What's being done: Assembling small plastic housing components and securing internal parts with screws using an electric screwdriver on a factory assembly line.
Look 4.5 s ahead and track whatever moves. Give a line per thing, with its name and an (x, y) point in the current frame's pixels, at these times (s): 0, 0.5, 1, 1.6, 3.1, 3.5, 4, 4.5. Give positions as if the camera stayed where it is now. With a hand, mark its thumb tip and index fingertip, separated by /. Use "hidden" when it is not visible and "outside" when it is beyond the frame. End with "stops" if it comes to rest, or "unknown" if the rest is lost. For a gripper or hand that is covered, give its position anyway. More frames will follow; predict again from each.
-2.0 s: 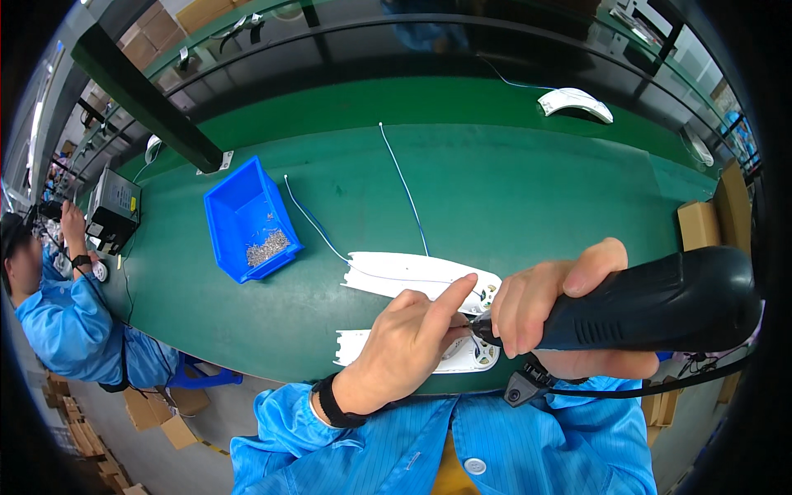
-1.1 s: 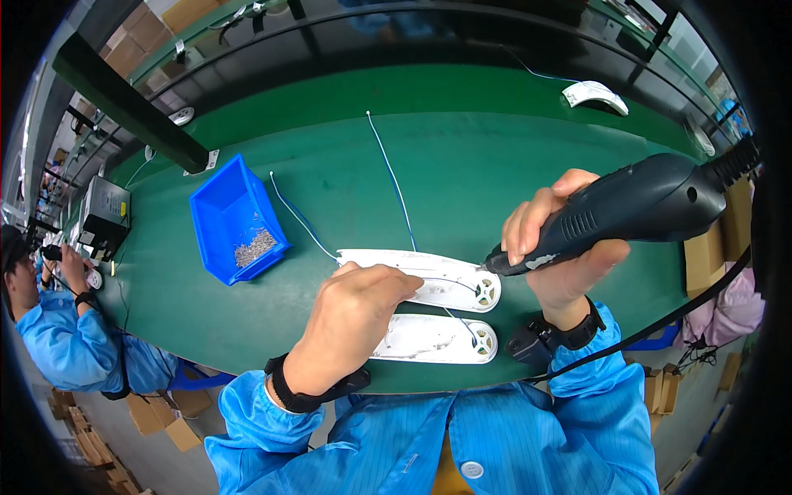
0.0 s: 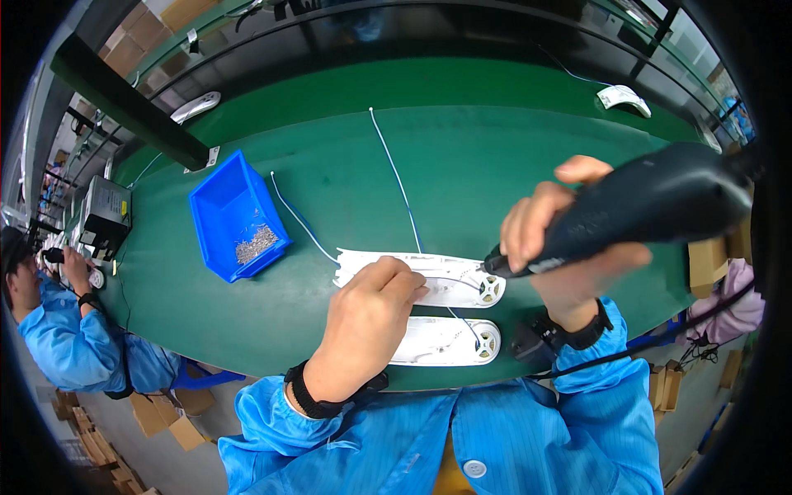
black electric screwdriver: (625, 210) (602, 290) (594, 252) (568, 254) (621, 296) (608, 286) (595, 273) (580, 298)
white plastic housing with blue wire: (423, 278) (411, 264) (411, 264) (411, 264) (411, 264) (411, 264) (411, 264) (419, 261)
left hand: (415, 293)/(413, 288) (440, 320)/(431, 315) (245, 221)/(232, 197) (247, 221)/(244, 219) (225, 204)/(225, 186) (249, 234)/(242, 231) (249, 217)/(232, 221) (406, 237)/(385, 231)
right hand: (654, 268)/(547, 165) (656, 368)/(555, 246) (633, 344)/(541, 207) (586, 328)/(503, 210) (633, 374)/(590, 249) (608, 368)/(568, 240) (597, 347)/(549, 232) (574, 369)/(539, 242)

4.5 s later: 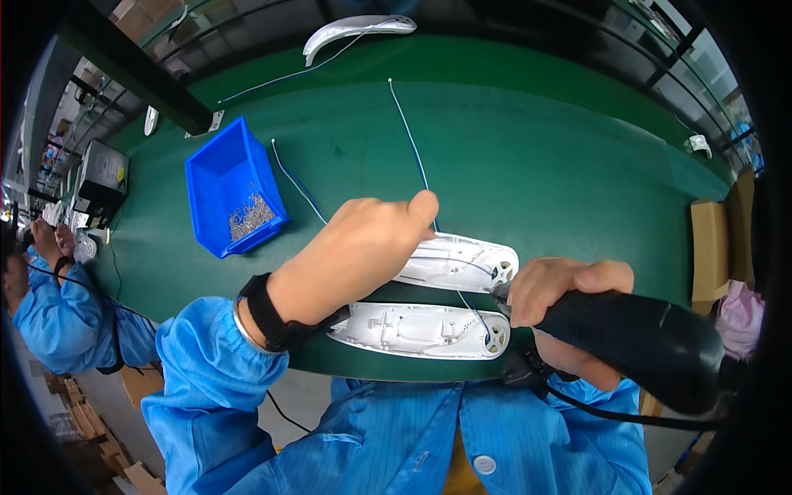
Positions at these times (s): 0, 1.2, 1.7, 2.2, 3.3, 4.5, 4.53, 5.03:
black electric screwdriver: (619, 334) (680, 263) (683, 274) (626, 401) (584, 380) (587, 211) (586, 210) (563, 210)
white plastic housing with blue wire: (439, 261) (402, 92) (430, 33) stops
white plastic housing with blue wire: (418, 330) (418, 330) (418, 330) (418, 330) (404, 316) (279, 53) stops
white curved plastic housing: (151, 119) (151, 119) (151, 119) (151, 119) (151, 119) (151, 119) (151, 119) (193, 30)
left hand: (428, 233)/(406, 225) (370, 66)/(357, 68) (447, 294)/(444, 276) (450, 349)/(452, 341) (418, 340)/(425, 283) (235, 87)/(228, 92) (239, 88)/(232, 95) (205, 74)/(204, 77)
right hand: (597, 404)/(588, 268) (696, 322)/(669, 213) (704, 333)/(656, 224) (647, 458)/(625, 353) (564, 433)/(535, 338) (572, 247)/(545, 182) (568, 247)/(543, 182) (534, 243)/(519, 178)

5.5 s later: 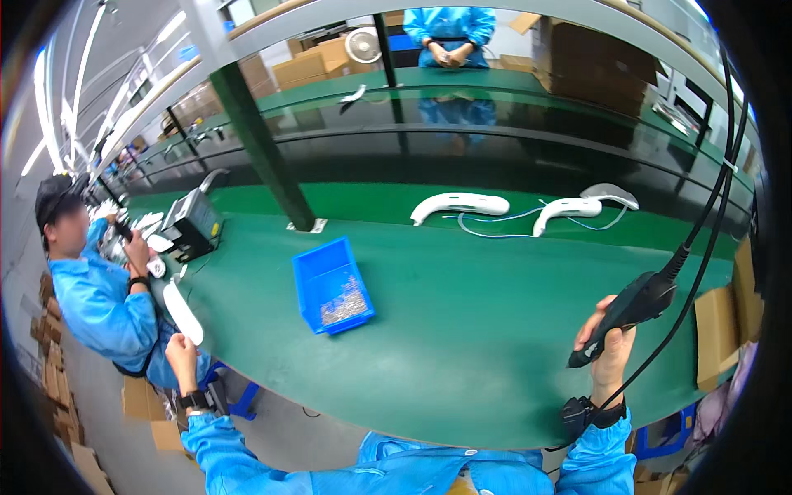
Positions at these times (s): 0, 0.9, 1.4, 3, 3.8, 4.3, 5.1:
black electric screwdriver: (626, 314) (543, 262) stops
white curved plastic housing: (182, 312) (179, 285) (179, 285) hidden hidden hidden hidden
left hand: (185, 334)/(187, 337) (331, 275)/(324, 262) (330, 288)/(326, 285) (312, 265)/(311, 266) (316, 263)/(311, 263) (315, 260)/(314, 259) (316, 270)/(318, 269)
right hand: (616, 335)/(601, 302) (611, 269)/(608, 270) (596, 276)/(594, 276) (587, 273)/(585, 276) (620, 276)/(601, 263) (612, 271)/(587, 260) (600, 275)/(583, 265)

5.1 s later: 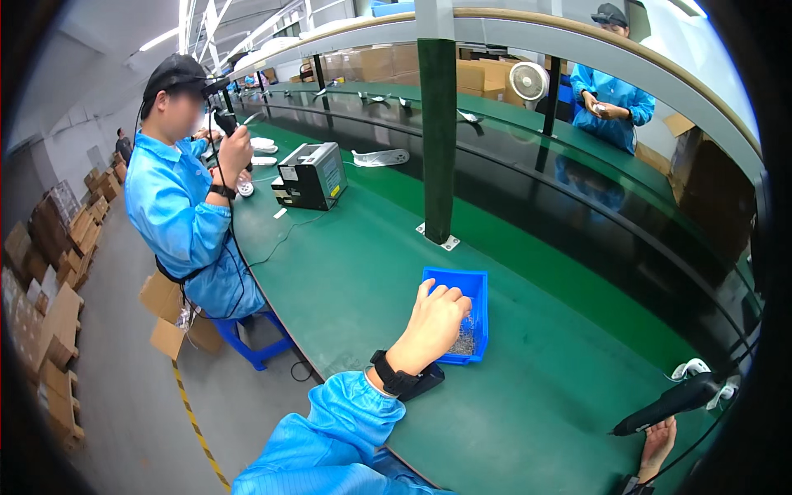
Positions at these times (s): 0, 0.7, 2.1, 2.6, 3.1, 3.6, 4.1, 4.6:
left hand: (460, 312)/(464, 311) (469, 316)/(461, 313) (469, 314)/(466, 310) (469, 314)/(463, 311) (463, 341)/(457, 330) (473, 330)/(472, 327) (471, 324)/(469, 311) outside

